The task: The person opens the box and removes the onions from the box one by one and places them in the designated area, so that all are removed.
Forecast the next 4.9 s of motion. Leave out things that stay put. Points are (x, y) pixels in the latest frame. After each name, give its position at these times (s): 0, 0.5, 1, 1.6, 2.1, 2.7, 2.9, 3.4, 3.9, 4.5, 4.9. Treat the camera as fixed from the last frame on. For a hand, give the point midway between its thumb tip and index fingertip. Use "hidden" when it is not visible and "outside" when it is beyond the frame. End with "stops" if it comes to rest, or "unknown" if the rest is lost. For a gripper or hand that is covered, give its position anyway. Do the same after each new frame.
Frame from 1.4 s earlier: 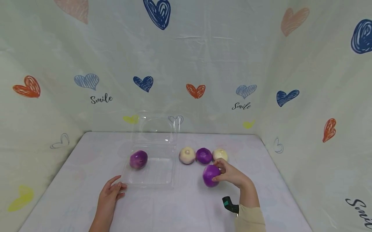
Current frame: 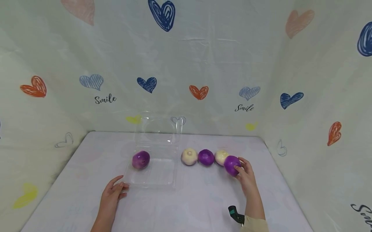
purple onion: (232, 166) (238, 162) (241, 161) (240, 161) stops
right hand: (237, 163) (242, 160) (245, 160) (243, 160) (242, 159) (242, 158) (242, 158) (244, 154) (229, 149) (206, 154) (190, 156)

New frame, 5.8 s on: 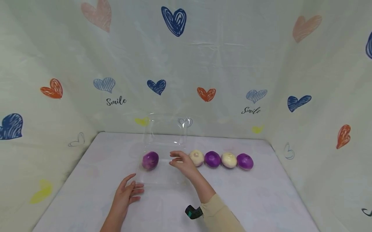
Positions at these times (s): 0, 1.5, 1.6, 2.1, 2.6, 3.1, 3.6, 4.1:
right hand: (168, 159) (146, 163) (145, 162) (144, 162) (143, 164) (143, 163) (142, 166) (145, 167)

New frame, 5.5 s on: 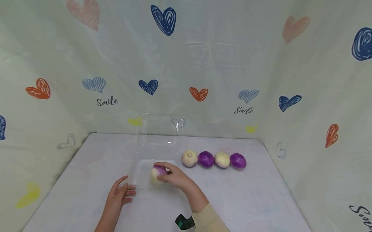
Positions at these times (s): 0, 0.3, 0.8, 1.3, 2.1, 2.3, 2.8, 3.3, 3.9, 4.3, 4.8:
white and purple onion: (159, 175) (165, 173) (177, 168) (189, 164) (206, 165) (209, 166) (218, 168) (229, 168) (237, 171) (242, 170) (246, 167)
right hand: (153, 173) (160, 171) (173, 165) (185, 161) (205, 163) (207, 165) (216, 167) (228, 167) (237, 168) (240, 168) (245, 165)

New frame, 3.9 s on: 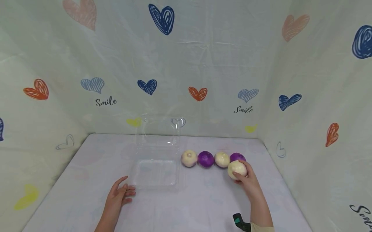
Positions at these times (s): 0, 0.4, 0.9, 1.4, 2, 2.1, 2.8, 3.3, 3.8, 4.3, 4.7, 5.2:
white and purple onion: (237, 171) (242, 170) (246, 167) (249, 167) (256, 163) stops
right hand: (236, 168) (240, 168) (245, 165) (251, 163) (257, 159) (258, 159) (260, 159) (263, 161) (263, 163) (265, 164) (263, 163) (262, 163)

